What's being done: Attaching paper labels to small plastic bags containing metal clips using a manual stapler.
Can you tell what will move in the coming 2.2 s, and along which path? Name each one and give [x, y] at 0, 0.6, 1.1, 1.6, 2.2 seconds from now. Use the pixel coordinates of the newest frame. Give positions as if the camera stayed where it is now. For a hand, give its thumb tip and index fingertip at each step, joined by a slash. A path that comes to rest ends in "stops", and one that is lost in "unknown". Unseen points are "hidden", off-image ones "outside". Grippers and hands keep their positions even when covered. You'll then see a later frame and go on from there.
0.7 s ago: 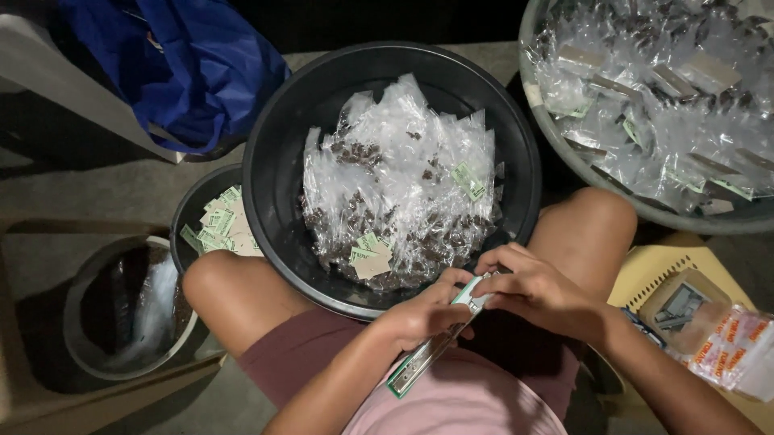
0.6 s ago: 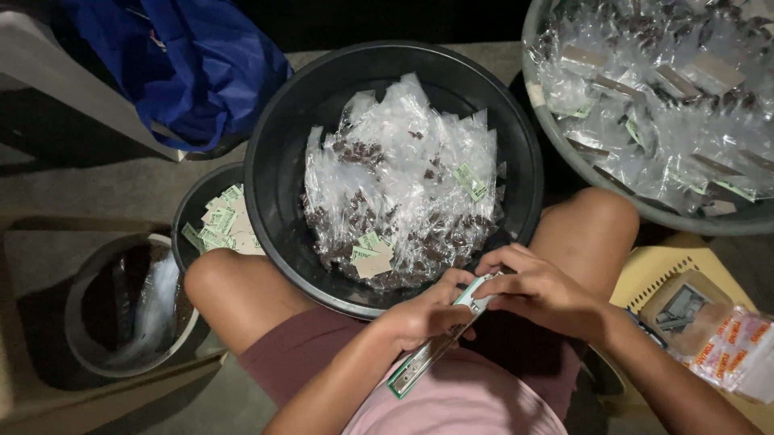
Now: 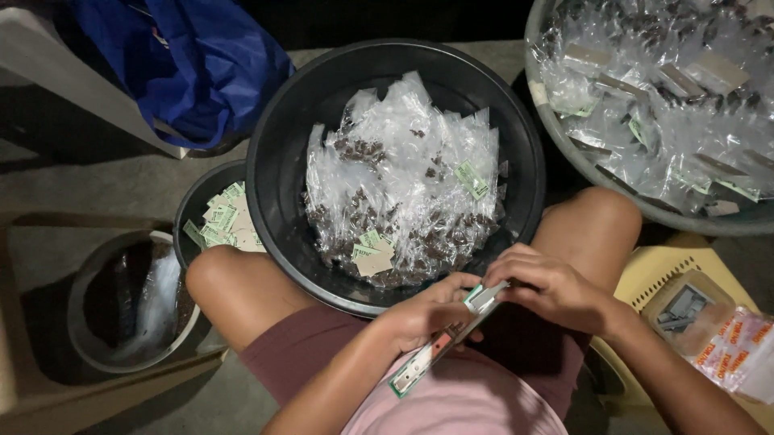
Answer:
green and white stapler: [440, 340] [447, 326] [439, 314] [437, 316] [446, 301]
strip of metal staples: [487, 295] [493, 284] [490, 269] [484, 272] [481, 225]
left hand: [474, 318]/[483, 290] [476, 302]/[484, 291] [471, 284]/[477, 278] [470, 287]/[480, 279] [475, 263]/[476, 267]
right hand: [495, 295]/[487, 290] [502, 287]/[492, 277] [495, 277]/[489, 262] [493, 277]/[486, 267] [482, 232]/[482, 218]

